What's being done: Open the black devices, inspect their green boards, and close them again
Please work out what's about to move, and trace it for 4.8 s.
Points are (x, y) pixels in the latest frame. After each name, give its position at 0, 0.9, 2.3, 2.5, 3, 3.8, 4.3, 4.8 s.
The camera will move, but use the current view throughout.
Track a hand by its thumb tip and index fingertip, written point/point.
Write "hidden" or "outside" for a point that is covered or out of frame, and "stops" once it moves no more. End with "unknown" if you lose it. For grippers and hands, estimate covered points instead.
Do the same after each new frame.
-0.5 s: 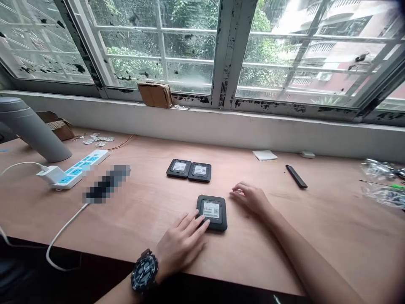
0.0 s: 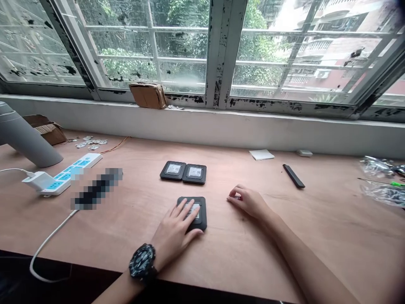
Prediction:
black square device: (192, 214) (152, 167) (172, 171) stops
black square device: (195, 173) (195, 173) (195, 173) (218, 179) (213, 216) (209, 210) (215, 217) (215, 220)
small red-handled screwdriver: (237, 196) (233, 197) (234, 197) (242, 190) (240, 190) (239, 185) (229, 197) (225, 198)
left hand: (201, 231)/(201, 208) (154, 170)/(155, 165) (207, 189)/(210, 174) (216, 192)/(220, 181) (203, 237)/(203, 226) (201, 223)/(207, 205) (207, 232)/(210, 217) (202, 219)/(203, 199)
right hand: (230, 199)/(231, 199) (226, 201)/(227, 202) (226, 198)/(228, 200) (235, 187)/(236, 189) (233, 188)/(234, 191) (235, 184)/(234, 183) (237, 192)/(232, 188) (233, 189)/(221, 185)

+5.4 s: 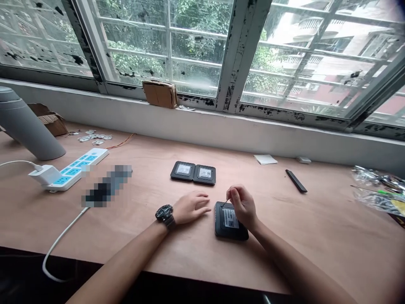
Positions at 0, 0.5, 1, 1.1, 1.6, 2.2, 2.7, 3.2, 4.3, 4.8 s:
black square device: (230, 220) (230, 220) (232, 221) (232, 219) (228, 216) (227, 216) (229, 214) (209, 213) (224, 210) (224, 210)
small red-handled screwdriver: (227, 201) (224, 196) (254, 199) (254, 200) (263, 201) stops
black device cover: hidden hidden hidden hidden hidden hidden hidden (242, 197) (240, 213) (239, 213)
left hand: (211, 210)/(212, 202) (208, 206)/(210, 204) (220, 241)/(222, 200) (224, 247)/(225, 201) (220, 236)/(223, 197) (217, 236)/(219, 194) (218, 235)/(218, 188) (206, 237)/(195, 200) (194, 232)/(194, 201) (195, 235)/(194, 201)
right hand: (231, 189)/(228, 195) (229, 191)/(220, 184) (250, 199)/(246, 198) (248, 202)/(244, 199) (227, 207)/(234, 202) (218, 205)/(230, 202) (219, 204)/(231, 203) (239, 195)/(242, 195) (259, 211)/(252, 201) (254, 238)/(248, 197)

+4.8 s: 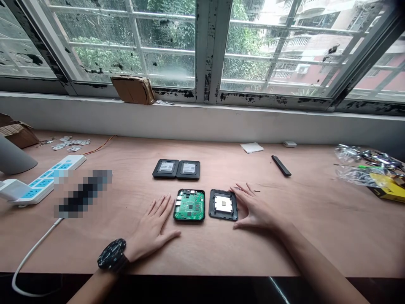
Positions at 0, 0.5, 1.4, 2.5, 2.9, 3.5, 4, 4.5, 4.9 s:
black square device: (189, 206) (189, 206) (189, 206) (198, 209) (198, 209) (203, 210) stops
small red-handled screwdriver: (253, 191) (253, 191) (253, 191) (253, 191) (253, 191) (253, 191) (253, 191) (253, 191) (242, 189)
black device cover: (223, 205) (226, 204) (214, 200) hidden hidden hidden hidden hidden hidden
left hand: (178, 233)/(176, 199) (171, 224)/(176, 188) (178, 190)/(179, 181) (176, 187)/(178, 182) (176, 186)/(178, 182) (193, 216)/(196, 209) (194, 228)/(204, 223) (195, 228)/(206, 223) (189, 215)/(203, 212)
right hand: (237, 228)/(231, 188) (238, 219)/(236, 183) (206, 210)/(200, 180) (191, 227)/(189, 196) (190, 232)/(188, 197) (219, 232)/(216, 196) (213, 232)/(208, 199) (215, 229)/(208, 200) (233, 188)/(231, 187)

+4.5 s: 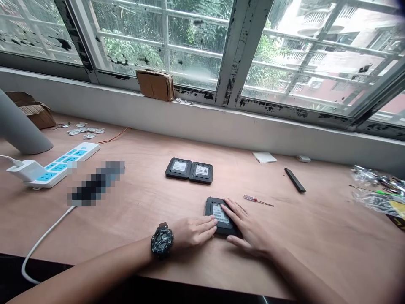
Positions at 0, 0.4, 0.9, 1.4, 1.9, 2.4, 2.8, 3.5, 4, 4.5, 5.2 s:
black square device: (222, 217) (222, 215) (218, 215) (219, 217) (219, 217) (219, 217) (219, 217) (222, 218) (226, 219) (224, 218) (159, 195)
small red-handled screwdriver: (258, 201) (254, 199) (259, 196) (233, 197) (234, 198) (227, 191) (216, 193) (251, 188) (242, 192) stops
left hand: (208, 234)/(219, 230) (203, 220)/(217, 219) (207, 219)/(214, 212) (201, 204)/(206, 202) (201, 210)/(205, 203) (203, 219)/(208, 203) (198, 207)/(200, 203) (200, 208)/(216, 204) (213, 230)/(223, 222) (240, 244)/(244, 217) (167, 206)/(168, 186)
right hand: (228, 238)/(223, 207) (247, 197)/(244, 195) (263, 191)/(261, 188) (240, 193)/(239, 191) (241, 192)/(230, 189) (237, 183)/(229, 179) (223, 188)/(214, 184) (245, 186)/(246, 185) (236, 193)/(234, 191) (236, 194)/(236, 194) (237, 195)/(237, 196)

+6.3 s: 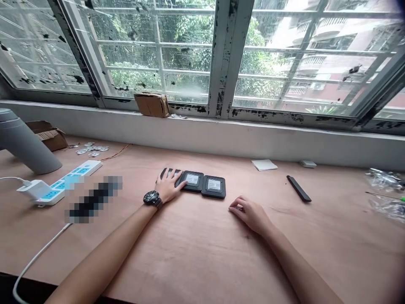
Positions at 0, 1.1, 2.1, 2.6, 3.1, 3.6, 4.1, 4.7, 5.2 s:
black square device: (214, 187) (222, 208) (213, 236) (218, 237) stops
small red-handled screwdriver: (240, 208) (250, 202) (246, 203) (230, 217) (229, 216) (229, 217) (225, 219) (205, 215) (205, 212)
left hand: (186, 182)/(183, 171) (222, 220)/(217, 198) (200, 225)/(204, 208) (209, 240)/(213, 216) (209, 240)/(213, 215) (195, 196)/(195, 175) (198, 195)/(196, 177) (192, 245)/(201, 212) (194, 252)/(204, 215)
right hand: (232, 208)/(232, 210) (242, 200)/(244, 203) (249, 193)/(247, 189) (237, 212)/(233, 206) (234, 212)/(230, 207) (236, 208)/(232, 207) (231, 212)/(228, 214) (214, 204)/(211, 208) (216, 206)/(213, 205)

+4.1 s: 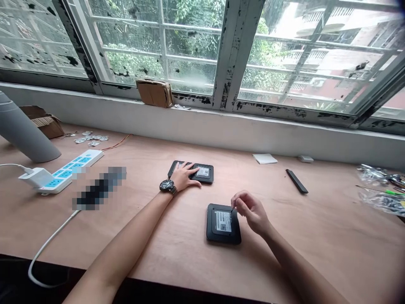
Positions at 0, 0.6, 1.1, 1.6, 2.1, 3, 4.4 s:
black square device: (223, 224) (223, 224) (223, 224) (223, 224) (223, 222) (222, 220) (199, 216)
small red-handled screwdriver: (234, 207) (215, 203) (216, 200) (247, 201) (259, 201) stops
left hand: (203, 186)/(200, 169) (199, 231)/(207, 201) (201, 237)/(209, 204) (212, 250)/(215, 201) (215, 247)/(215, 200) (212, 245)/(215, 196) (191, 235)/(191, 209)
right hand: (238, 200)/(234, 203) (222, 194)/(218, 197) (225, 195)/(221, 195) (242, 204)/(241, 200) (224, 211)/(232, 208) (216, 210)/(228, 207) (253, 219)/(243, 218)

